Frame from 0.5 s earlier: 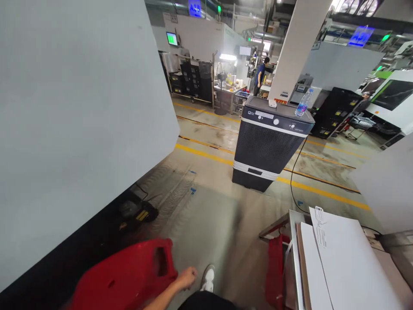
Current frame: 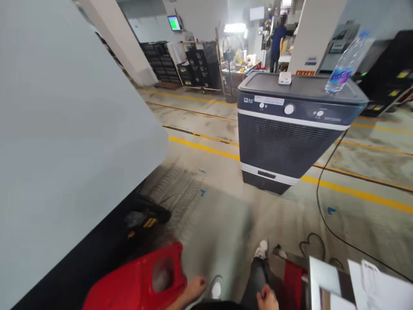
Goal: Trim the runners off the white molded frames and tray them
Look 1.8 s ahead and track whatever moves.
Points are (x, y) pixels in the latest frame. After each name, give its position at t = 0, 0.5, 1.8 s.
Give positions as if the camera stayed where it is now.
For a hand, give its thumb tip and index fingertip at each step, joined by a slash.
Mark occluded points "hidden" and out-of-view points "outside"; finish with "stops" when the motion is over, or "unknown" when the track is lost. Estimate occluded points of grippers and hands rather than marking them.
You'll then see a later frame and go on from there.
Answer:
right hand: (260, 275)/(265, 284) (262, 239)/(266, 241) (260, 240)/(262, 242)

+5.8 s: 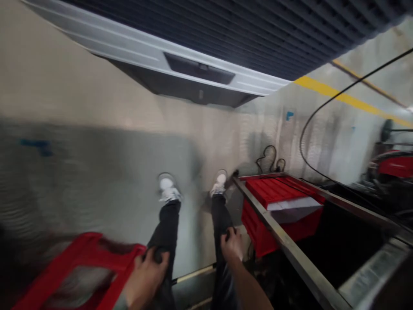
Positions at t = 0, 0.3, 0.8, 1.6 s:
left hand: (157, 269)/(167, 260) (153, 254)/(151, 250) (152, 254)/(147, 250) (159, 231)/(158, 233)

